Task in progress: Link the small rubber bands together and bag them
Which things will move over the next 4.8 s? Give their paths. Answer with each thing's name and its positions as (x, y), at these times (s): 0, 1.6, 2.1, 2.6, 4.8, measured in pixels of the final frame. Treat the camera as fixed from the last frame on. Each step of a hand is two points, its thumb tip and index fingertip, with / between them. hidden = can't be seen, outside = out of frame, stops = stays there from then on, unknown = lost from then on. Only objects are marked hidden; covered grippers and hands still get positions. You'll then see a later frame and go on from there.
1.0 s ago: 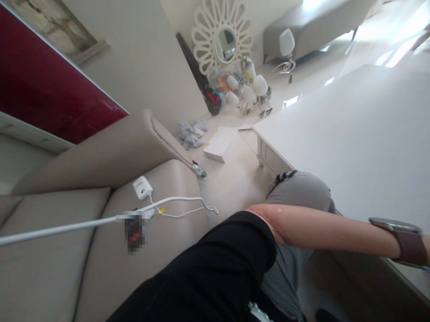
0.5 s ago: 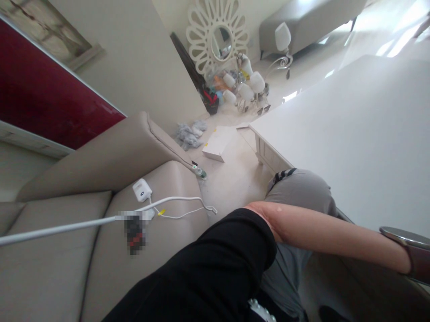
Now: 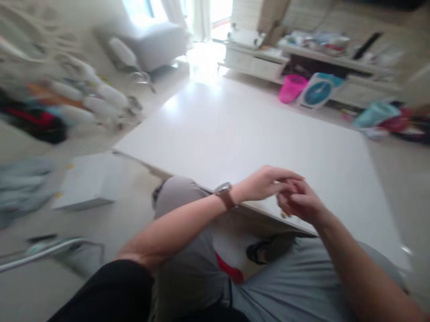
left hand: (295, 186)/(310, 181) (252, 161)/(257, 163) (246, 158)/(253, 160) (256, 161)/(260, 162) unknown
right hand: (272, 188)/(267, 193) (281, 179)/(274, 173) (276, 180)/(274, 172) (292, 164)/(284, 174) unknown

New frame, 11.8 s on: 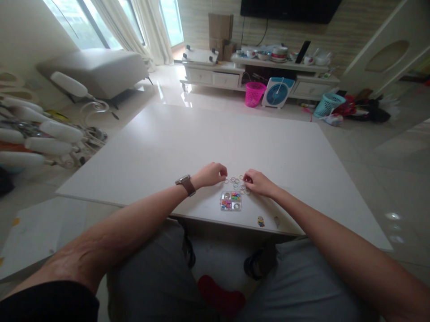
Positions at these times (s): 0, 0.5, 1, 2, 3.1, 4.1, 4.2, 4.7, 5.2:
left hand: (223, 177)/(226, 178) (223, 177)/(226, 178) (224, 177)/(227, 178) (227, 180)/(229, 180) (226, 183)/(231, 185) (225, 185)/(230, 186) (224, 186)/(228, 188) (221, 184)/(224, 188) (223, 182)/(232, 181)
right hand: (246, 183)/(244, 182) (248, 180)/(247, 182) (246, 179)/(247, 177) (241, 202)/(235, 204) (246, 189)/(245, 190) (245, 186)/(244, 187) (243, 188)/(242, 189) (233, 194)/(231, 194) (247, 184)/(243, 182)

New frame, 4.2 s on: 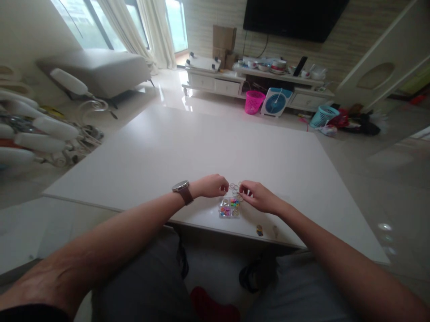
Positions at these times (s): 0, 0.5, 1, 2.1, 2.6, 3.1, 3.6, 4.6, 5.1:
left hand: (222, 192)/(226, 194) (219, 190)/(221, 194) (221, 189)/(229, 187) (223, 185)/(224, 186) (228, 185)/(226, 185) (227, 188)/(226, 190) (224, 196)/(226, 198) (225, 199)/(226, 198) (226, 202)/(227, 198)
right hand: (241, 195)/(240, 196) (230, 201)/(229, 201) (245, 191)/(240, 189) (239, 197)/(233, 195) (241, 199)/(231, 199) (243, 196)/(239, 198) (241, 196)/(240, 199) (243, 200)/(243, 205) (238, 206)/(237, 209)

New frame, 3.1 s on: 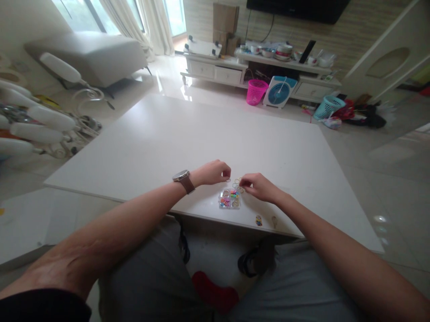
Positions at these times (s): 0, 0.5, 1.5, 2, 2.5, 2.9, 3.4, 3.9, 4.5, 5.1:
left hand: (228, 179)/(228, 181) (225, 187)/(227, 190) (226, 190)/(227, 190) (227, 193)/(228, 190) (226, 189)/(228, 190) (225, 193)/(228, 195) (226, 189)/(229, 190) (224, 185)/(228, 187) stops
right hand: (245, 187)/(241, 189) (243, 188)/(241, 190) (245, 191)/(244, 196) (239, 197)/(238, 200) (244, 191)/(243, 194) (248, 189)/(248, 192) (248, 189)/(249, 188) (250, 191)/(250, 191) (250, 194)/(250, 195) (251, 196)/(251, 196)

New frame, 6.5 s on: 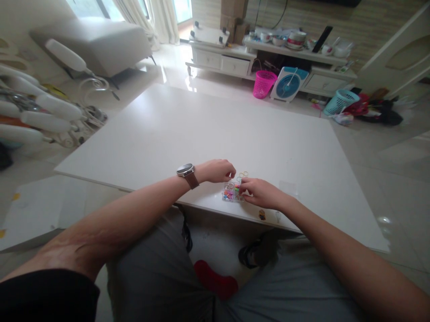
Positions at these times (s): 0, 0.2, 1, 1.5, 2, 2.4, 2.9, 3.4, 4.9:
right hand: (244, 196)/(242, 197) (248, 190)/(245, 192) (252, 190)/(245, 192) (250, 185)/(243, 181) (250, 184)/(245, 180) (249, 183)/(245, 180) (256, 179)/(255, 181) (258, 186)/(258, 186) (248, 173)/(247, 174)

